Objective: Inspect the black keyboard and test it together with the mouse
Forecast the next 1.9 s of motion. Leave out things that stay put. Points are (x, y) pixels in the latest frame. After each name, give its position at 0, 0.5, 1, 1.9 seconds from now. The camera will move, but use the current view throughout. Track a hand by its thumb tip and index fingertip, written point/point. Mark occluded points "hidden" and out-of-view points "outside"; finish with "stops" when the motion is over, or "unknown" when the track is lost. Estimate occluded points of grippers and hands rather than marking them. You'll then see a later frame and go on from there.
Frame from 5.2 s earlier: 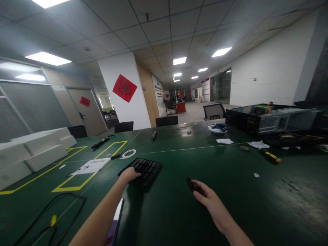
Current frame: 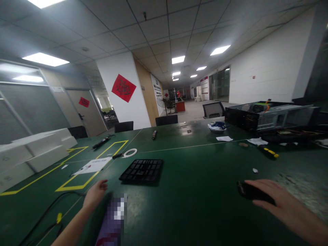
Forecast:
black grid-patterned keyboard: (142, 171) (142, 171) (142, 171) (190, 188)
small black mouse: (253, 192) (230, 186) (209, 181) hidden
left hand: (103, 190)/(109, 182) (103, 196)/(101, 199) (130, 167)/(130, 171) (182, 188)/(180, 185)

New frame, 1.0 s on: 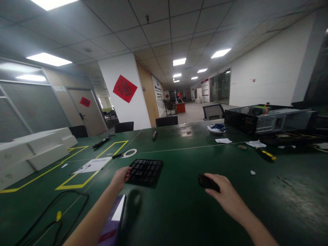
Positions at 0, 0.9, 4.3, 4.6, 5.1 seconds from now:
black grid-patterned keyboard: (143, 171) (189, 189) (197, 201) stops
left hand: (130, 168)/(130, 171) (181, 189)/(179, 186) (177, 191)/(176, 191) (186, 202)/(183, 187) (188, 210)/(183, 187)
right hand: (209, 190)/(205, 176) (197, 202)/(192, 190) (196, 190)/(192, 193) (199, 189)/(195, 190) unknown

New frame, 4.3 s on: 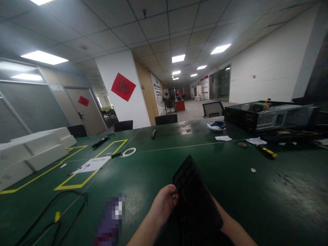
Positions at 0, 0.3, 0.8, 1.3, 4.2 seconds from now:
black grid-patterned keyboard: (196, 199) (196, 199) (198, 199) (156, 168) (138, 171)
small black mouse: hidden hidden hidden (191, 201) (200, 188)
left hand: (176, 190)/(175, 190) (185, 200)/(182, 186) (187, 209)/(182, 186) (153, 172)/(148, 172) (143, 173)/(139, 176)

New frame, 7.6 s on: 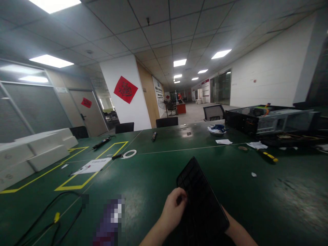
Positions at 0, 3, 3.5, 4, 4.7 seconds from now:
black grid-patterned keyboard: (201, 200) (135, 175) stops
small black mouse: hidden (240, 187) (238, 187) (215, 187) (213, 188)
left hand: (185, 199)/(186, 201) (105, 194)/(108, 195) (100, 185)/(103, 186) (132, 179)/(134, 173) (139, 174)/(135, 176)
right hand: (202, 192)/(197, 193) (241, 186)/(246, 178) (236, 190)/(238, 179) (218, 192)/(216, 175) (216, 193)/(215, 177)

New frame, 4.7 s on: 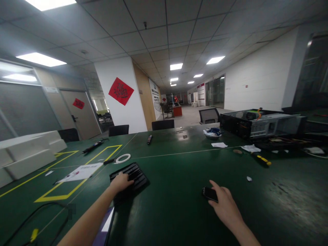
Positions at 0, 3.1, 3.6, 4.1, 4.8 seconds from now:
black grid-patterned keyboard: (130, 182) (197, 208) stops
left hand: (133, 181)/(129, 183) (186, 198)/(180, 203) (186, 201)/(185, 206) stops

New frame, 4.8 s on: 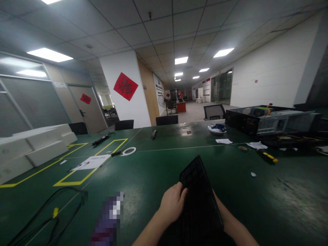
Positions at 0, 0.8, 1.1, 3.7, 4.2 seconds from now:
black grid-patterned keyboard: (200, 198) (201, 199) (202, 199) (134, 171) (134, 171)
left hand: (188, 190)/(187, 197) (186, 192)/(187, 194) (183, 193)/(186, 192) (163, 196)/(163, 199) (142, 168)/(144, 170)

